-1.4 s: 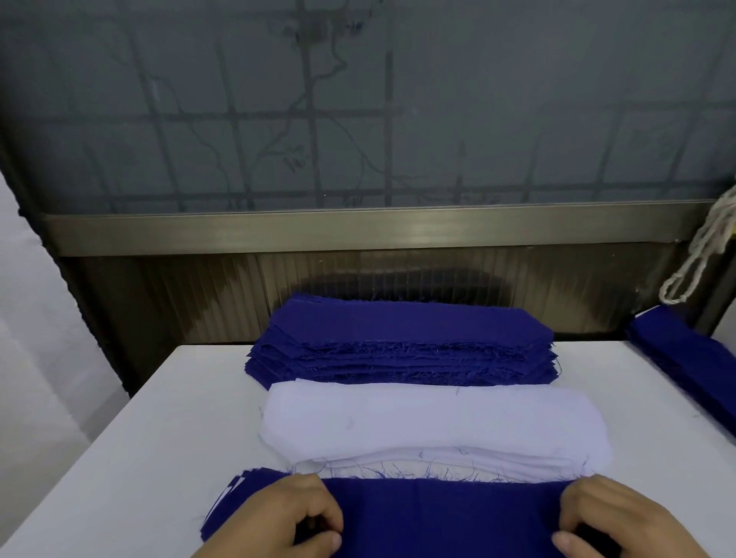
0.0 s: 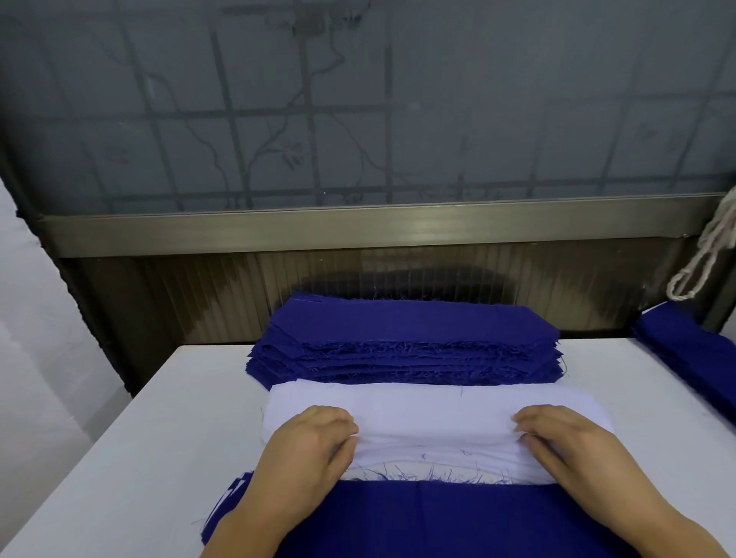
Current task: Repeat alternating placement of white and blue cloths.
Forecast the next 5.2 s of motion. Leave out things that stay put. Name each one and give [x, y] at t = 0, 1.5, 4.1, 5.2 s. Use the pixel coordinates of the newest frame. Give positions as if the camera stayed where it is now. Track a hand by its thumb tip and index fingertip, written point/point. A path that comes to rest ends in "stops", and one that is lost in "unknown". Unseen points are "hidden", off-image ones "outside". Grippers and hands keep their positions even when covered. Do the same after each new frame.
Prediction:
white cloth strip: [437, 412] [426, 414] hidden [436, 540]
left hand: [355, 454]/[362, 447] [305, 437]/[310, 419] unknown
right hand: [535, 465]/[520, 448] [551, 442]/[539, 431] unknown

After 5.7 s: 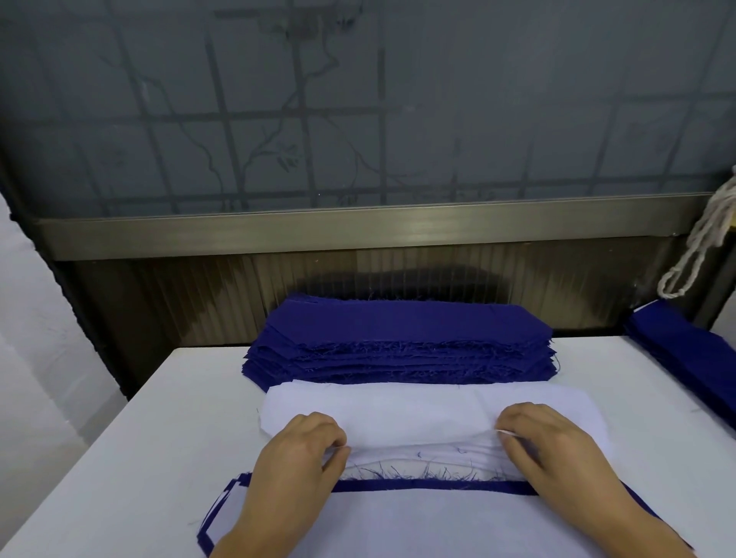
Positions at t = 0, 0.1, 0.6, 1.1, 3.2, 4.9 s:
white cloth strip: [432, 414] [432, 414] [432, 413] [430, 414] [437, 520] hidden
left hand: [347, 459]/[345, 458] [346, 459]/[344, 457] [341, 461]/[350, 447] [331, 439]/[340, 434] [274, 518]/[285, 527] unknown
right hand: [510, 451]/[502, 449] [508, 450]/[501, 449] [511, 454]/[502, 446] [519, 436]/[500, 435] [585, 526]/[572, 529] unknown

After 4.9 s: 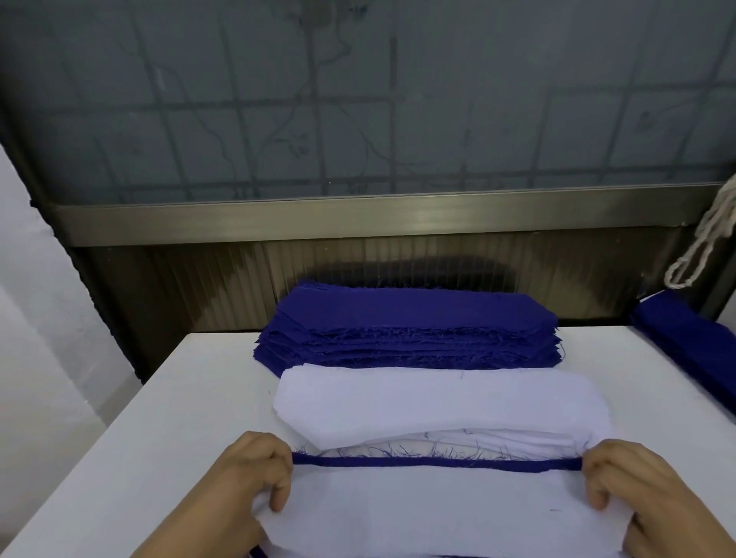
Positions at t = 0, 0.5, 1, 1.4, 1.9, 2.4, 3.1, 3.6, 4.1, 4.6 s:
blue cloth strip: [417, 308] [417, 308] [417, 308] [417, 308] [417, 308] [417, 308] [418, 308] [421, 307] [424, 306] [448, 419]

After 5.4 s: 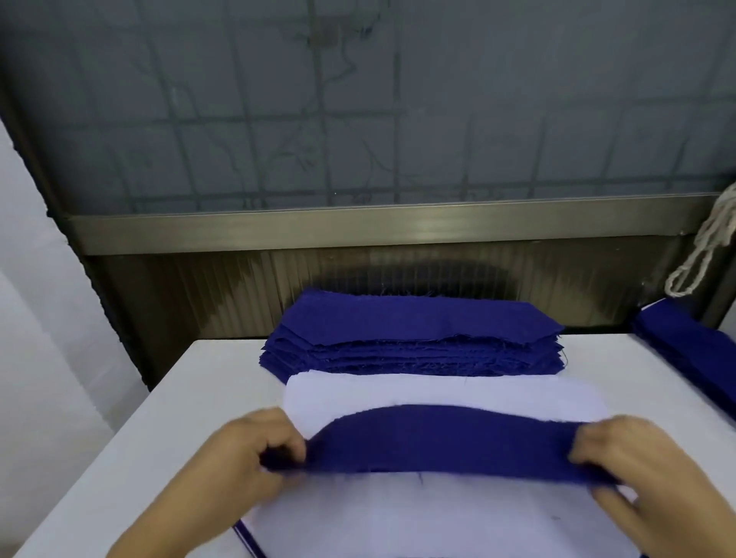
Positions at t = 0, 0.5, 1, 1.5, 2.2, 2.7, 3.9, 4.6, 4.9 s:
blue cloth strip: [439, 441] [445, 512] [444, 516] [452, 526] [458, 525] stops
left hand: [291, 478]/[307, 467] [306, 522]/[316, 513] [318, 547]/[320, 526] outside/[327, 537] [337, 511]/[324, 513] [363, 347]/[362, 316] [414, 388]/[401, 396] [385, 393]/[404, 370] [423, 387]/[401, 376]
right hand: [582, 452]/[561, 454] [607, 517]/[597, 541] [619, 531]/[602, 547] outside [582, 526]/[599, 525] [507, 354]/[502, 326] [471, 378]/[486, 393] [462, 392]/[462, 393] [458, 380]/[470, 392]

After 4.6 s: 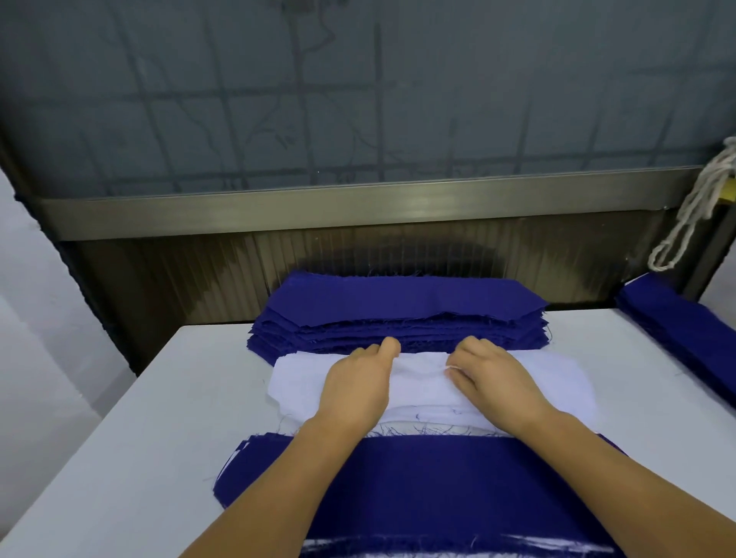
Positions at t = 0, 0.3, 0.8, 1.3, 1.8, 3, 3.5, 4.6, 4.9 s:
white cloth strip: [428, 380] [429, 379] [419, 377] [430, 461] [431, 411] [432, 478] stops
left hand: [372, 371]/[390, 348] [410, 364]/[388, 354] [325, 380]/[337, 376] [313, 455]/[319, 435] [285, 418]/[312, 408] [255, 495]/[299, 478] [250, 495]/[289, 490] [360, 414]/[364, 386] [349, 405]/[353, 409]
right hand: [448, 368]/[449, 369] [444, 357]/[455, 368] [483, 382]/[471, 374] [544, 443]/[535, 439] [563, 386]/[555, 392] [610, 508]/[589, 503] [593, 507]/[584, 511] [506, 405]/[506, 390] [516, 396]/[510, 394]

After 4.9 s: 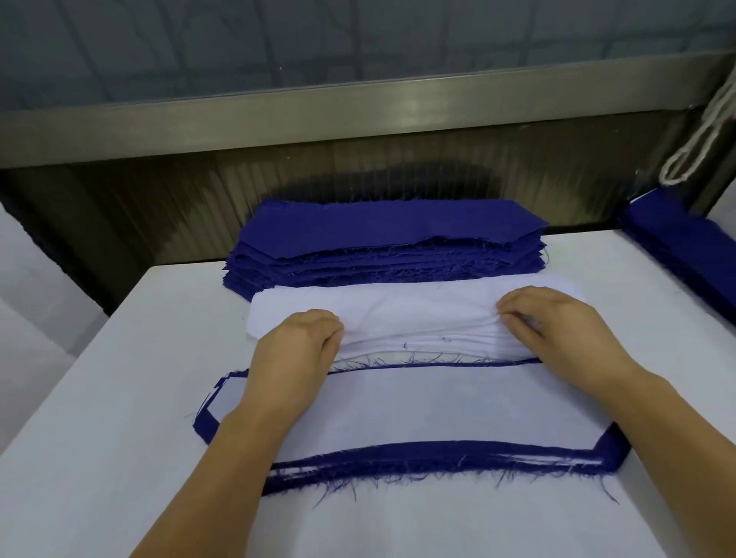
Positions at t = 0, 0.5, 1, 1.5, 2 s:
white cloth strip: [416, 308] [418, 306] [425, 403] [402, 380] [430, 399]
left hand: [332, 337]/[336, 340] [306, 328]/[324, 320] [289, 360]/[311, 365] [256, 402]/[277, 405] [257, 429]/[281, 431]
right hand: [509, 321]/[502, 319] [521, 305]/[513, 300] [531, 378]/[519, 372] [549, 386]/[528, 384] [620, 410]/[566, 366]

